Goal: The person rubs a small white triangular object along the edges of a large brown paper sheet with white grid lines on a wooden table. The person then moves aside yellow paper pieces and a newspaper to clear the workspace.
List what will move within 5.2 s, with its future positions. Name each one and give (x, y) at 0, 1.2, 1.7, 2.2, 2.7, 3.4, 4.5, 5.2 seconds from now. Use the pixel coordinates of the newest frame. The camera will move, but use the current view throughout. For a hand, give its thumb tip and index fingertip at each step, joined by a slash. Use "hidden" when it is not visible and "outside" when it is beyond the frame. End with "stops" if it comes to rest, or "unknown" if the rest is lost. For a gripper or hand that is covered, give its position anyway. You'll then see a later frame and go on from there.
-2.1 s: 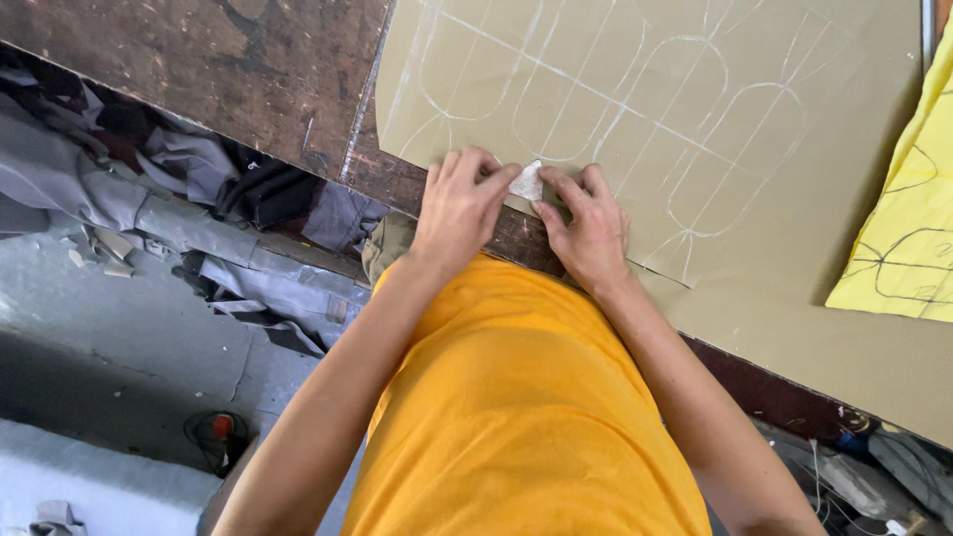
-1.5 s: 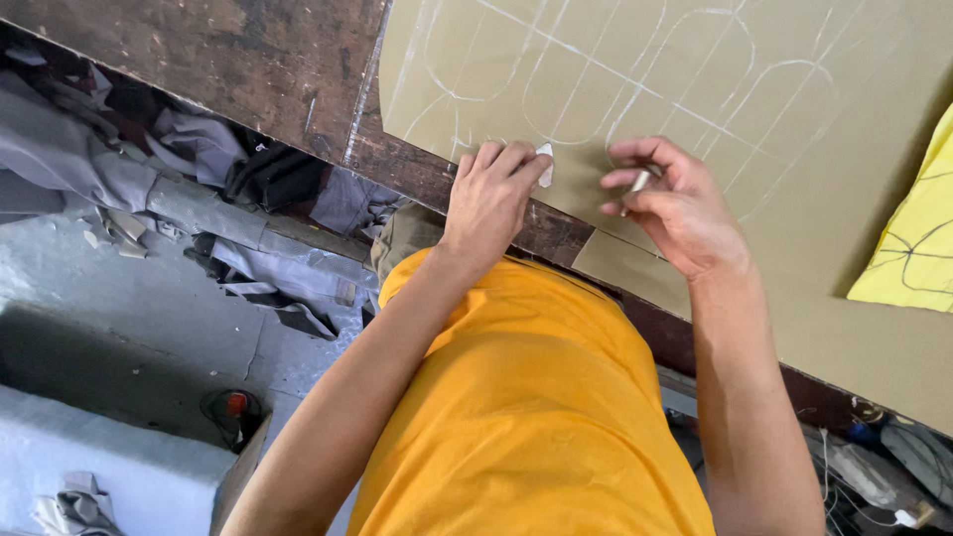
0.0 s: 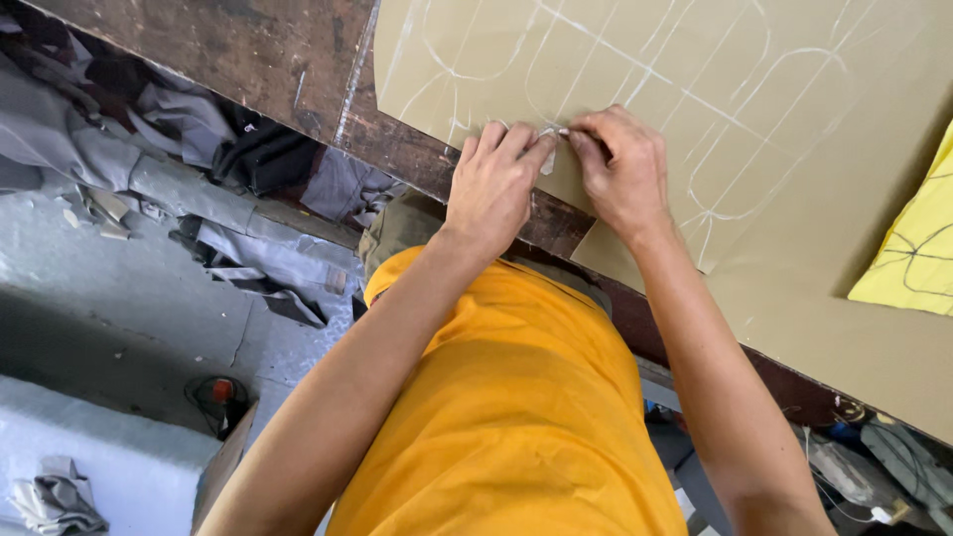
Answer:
small white triangular template: (546, 152) (550, 155) (557, 146) (569, 136) (560, 118) (552, 114) hidden (538, 103)
white chalk stick: (567, 132) (560, 186) (641, 158) (607, 101) (586, 89) (575, 84) (523, 107) (533, 92)
left hand: (520, 175)/(551, 132) (523, 178)/(549, 138) (532, 187)/(550, 139) (579, 185)/(569, 136) (604, 152)/(566, 115) (605, 150)/(563, 116) (604, 144)/(573, 128) (596, 142)/(557, 112)
right hand: (576, 133)/(577, 122) (567, 193)/(564, 186) (645, 171)/(639, 161) (625, 108)/(616, 81) (597, 80)/(585, 74) (588, 76)/(576, 73) (539, 97)/(520, 98) (546, 76)/(528, 78)

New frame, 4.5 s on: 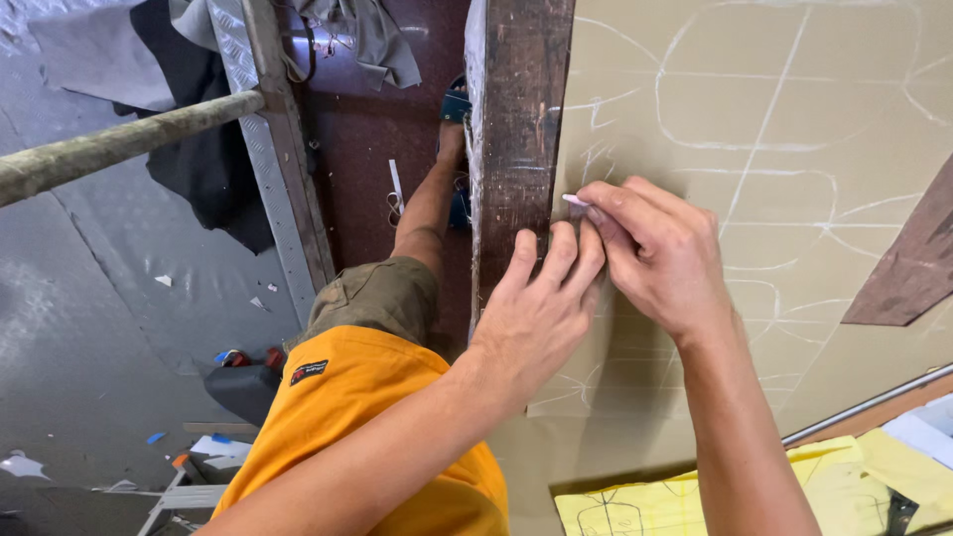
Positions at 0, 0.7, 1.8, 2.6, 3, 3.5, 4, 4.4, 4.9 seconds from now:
small white triangular template: hidden (586, 211) (588, 186) (584, 194) (576, 227) (573, 224) (744, 289) (811, 404) (774, 334)
white chalk stick: (576, 201) (596, 200) (606, 179) (776, 231) (691, 348) hidden hidden hidden hidden
brown sheet with white grid lines: (748, 171) (748, 171) (748, 171) (748, 171) (748, 171) (748, 171) (748, 171) (759, 239) (698, 197)
left hand: (571, 306)/(573, 260) (569, 298)/(583, 237) (571, 272)/(593, 201) (564, 275)/(587, 206) (458, 262)/(488, 211) (307, 299)/(308, 262) (384, 206)/(404, 171) (599, 13)/outside outside
right hand: (595, 215)/(586, 193) (619, 207)/(611, 188) (632, 184)/(626, 169) (817, 226)/(799, 229) (685, 347)/(668, 336) (568, 241)/(606, 197) (726, 287)/(745, 268) (806, 398)/(841, 384) (765, 334)/(797, 316)

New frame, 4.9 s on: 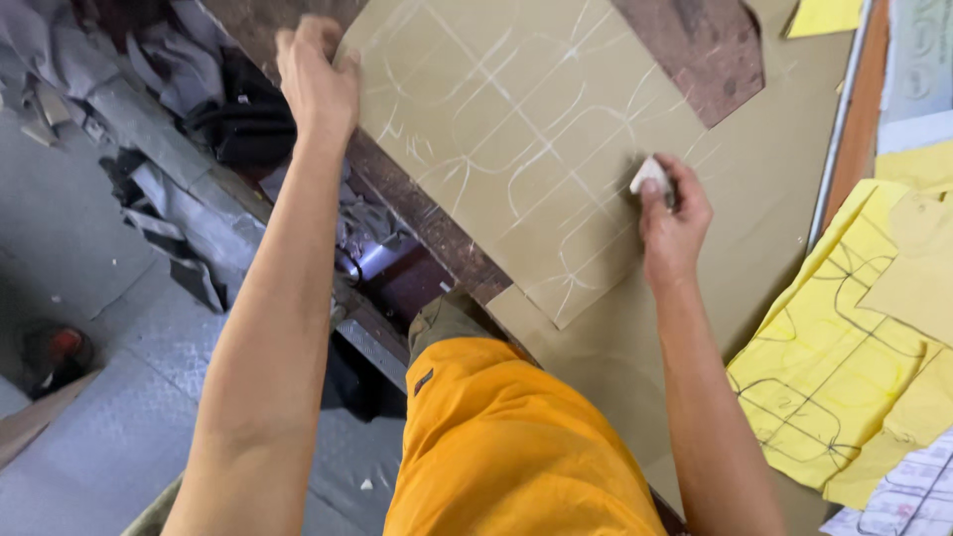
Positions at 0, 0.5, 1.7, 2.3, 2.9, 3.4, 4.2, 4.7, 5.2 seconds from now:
small white triangular template: (649, 177) (496, 241) (492, 234) (492, 231) (490, 231) (486, 226) stops
white chalk stick: hidden hidden hidden hidden hidden hidden (561, 232) (541, 218) (529, 225)
brown sheet with white grid lines: (536, 131) (551, 168) stops
left hand: (354, 57)/(331, 28) (455, 238)/(459, 221) (491, 252)/(479, 228) (490, 253)/(477, 225) (491, 252)/(477, 226) (486, 245)/(478, 221) (482, 246)/(508, 219) stops
right hand: (650, 183)/(657, 160) (507, 239)/(511, 215) (515, 236)/(520, 214) (504, 238)/(513, 216) (533, 222)/(538, 203) (499, 238)/(502, 216) (568, 205)/(561, 226) (543, 225)/(536, 211) (527, 228)/(528, 215)

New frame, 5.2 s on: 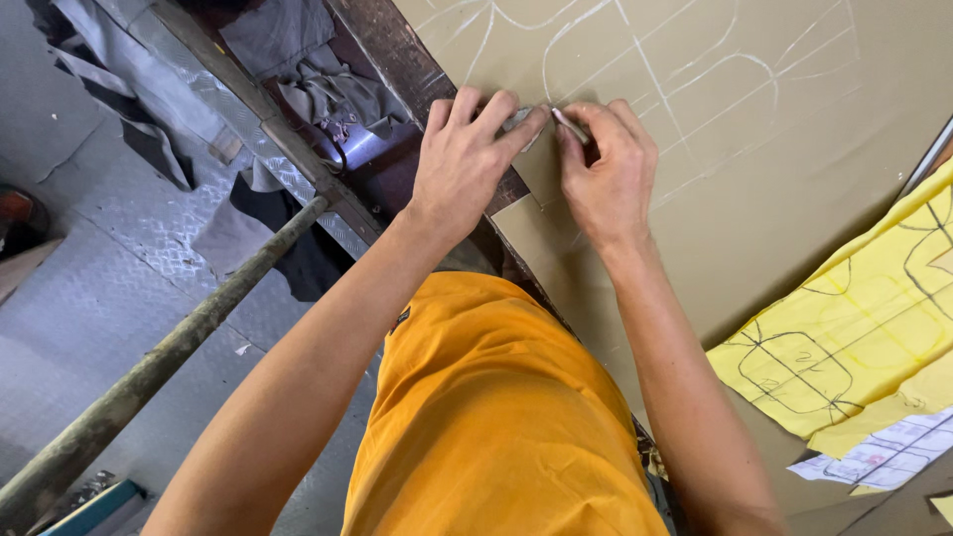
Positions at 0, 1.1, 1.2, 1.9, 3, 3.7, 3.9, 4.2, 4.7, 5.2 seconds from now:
small white triangular template: (520, 119) (525, 111) (524, 111) (524, 113) (505, 94) (498, 98) (496, 95) (489, 93) (492, 98) (490, 83)
white chalk stick: (569, 125) (538, 146) (533, 150) (527, 166) (538, 83) (525, 81) (516, 76) (492, 74) (460, 67) (528, 25)
left hand: (507, 150)/(541, 106) (508, 145)/(543, 100) (510, 143)/(544, 97) (512, 138)/(543, 95) (510, 136)/(513, 95) (517, 158)/(510, 99) (520, 158)/(512, 113) (517, 154)/(505, 114) (512, 151)/(502, 118) (505, 143)/(501, 85)
right hand: (566, 130)/(570, 110) (545, 162)/(546, 150) (540, 168)/(540, 154) (537, 175)/(539, 167) (547, 84)/(546, 74) (538, 83)/(534, 72) (528, 78)/(524, 67) (508, 73)/(498, 63) (472, 66)/(461, 55) (543, 31)/(537, 17)

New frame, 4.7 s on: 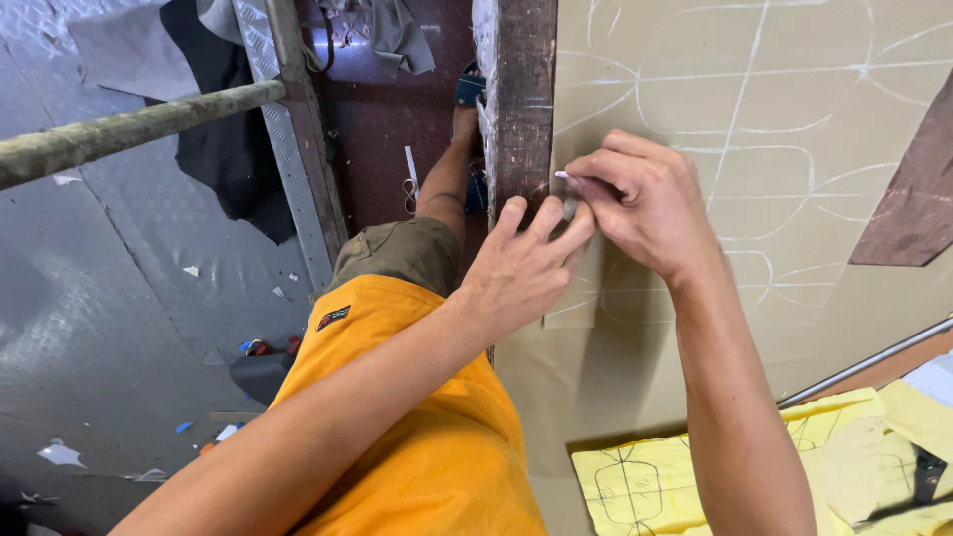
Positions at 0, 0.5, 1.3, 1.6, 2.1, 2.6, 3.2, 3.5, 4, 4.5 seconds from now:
small white triangular template: (570, 207) (579, 199) (569, 180) (568, 177) (571, 181) (569, 173) (584, 180) (586, 190) (591, 185) (596, 182)
white chalk stick: (564, 176) (641, 173) (614, 201) (610, 201) (617, 207) (617, 202) (616, 207) (608, 220) (618, 242) (628, 264)
left hand: (564, 263)/(569, 229) (563, 257)/(589, 208) (555, 249)/(587, 202) (559, 246)/(588, 197) (555, 247)/(596, 200) (561, 247)/(596, 198) (563, 244)/(600, 200) (561, 240)/(604, 202) (561, 243)/(607, 206) (555, 238)/(612, 206)
right hand: (576, 181)/(572, 167) (650, 185)/(653, 173) (621, 207)/(625, 200) (617, 211)/(618, 204) (622, 215)/(624, 210) (618, 214)/(622, 211) (619, 219)/(625, 215) (614, 229)/(620, 227) (577, 253)/(587, 254) (632, 274)/(636, 267)

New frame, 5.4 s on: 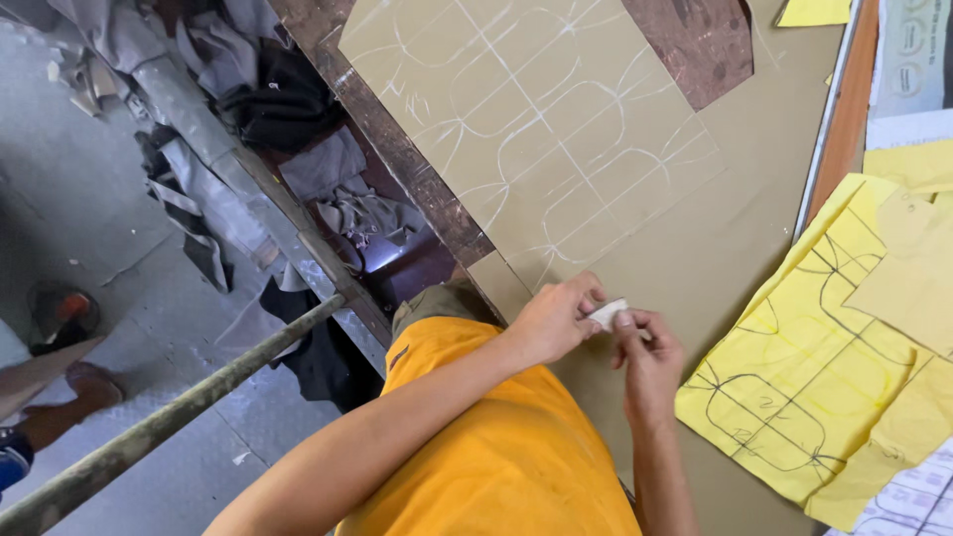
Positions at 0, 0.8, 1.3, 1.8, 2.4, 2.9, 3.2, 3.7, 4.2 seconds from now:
small white triangular template: (608, 314) (682, 326) stops
white chalk stick: (640, 333) (675, 321) (642, 283) (610, 245) (571, 250) (571, 257) (563, 256) (572, 256) (535, 160)
brown sheet with white grid lines: (539, 115) (549, 113) (565, 88) (540, 60) (527, 44) (547, 58) (539, 55) (565, 110) (560, 97)
left hand: (596, 324)/(595, 303) (512, 153)/(530, 106) outside outside outside outside outside (523, 41)/outside (558, 49)/(549, 48)
right hand: (624, 318)/(618, 318) (666, 317)/(668, 307) (646, 296)/(647, 288) (599, 217)/(605, 234) (563, 231)/(574, 241) (568, 227)/(573, 246) (563, 223)/(576, 247) (571, 230)/(581, 248) (529, 134)/(541, 147)

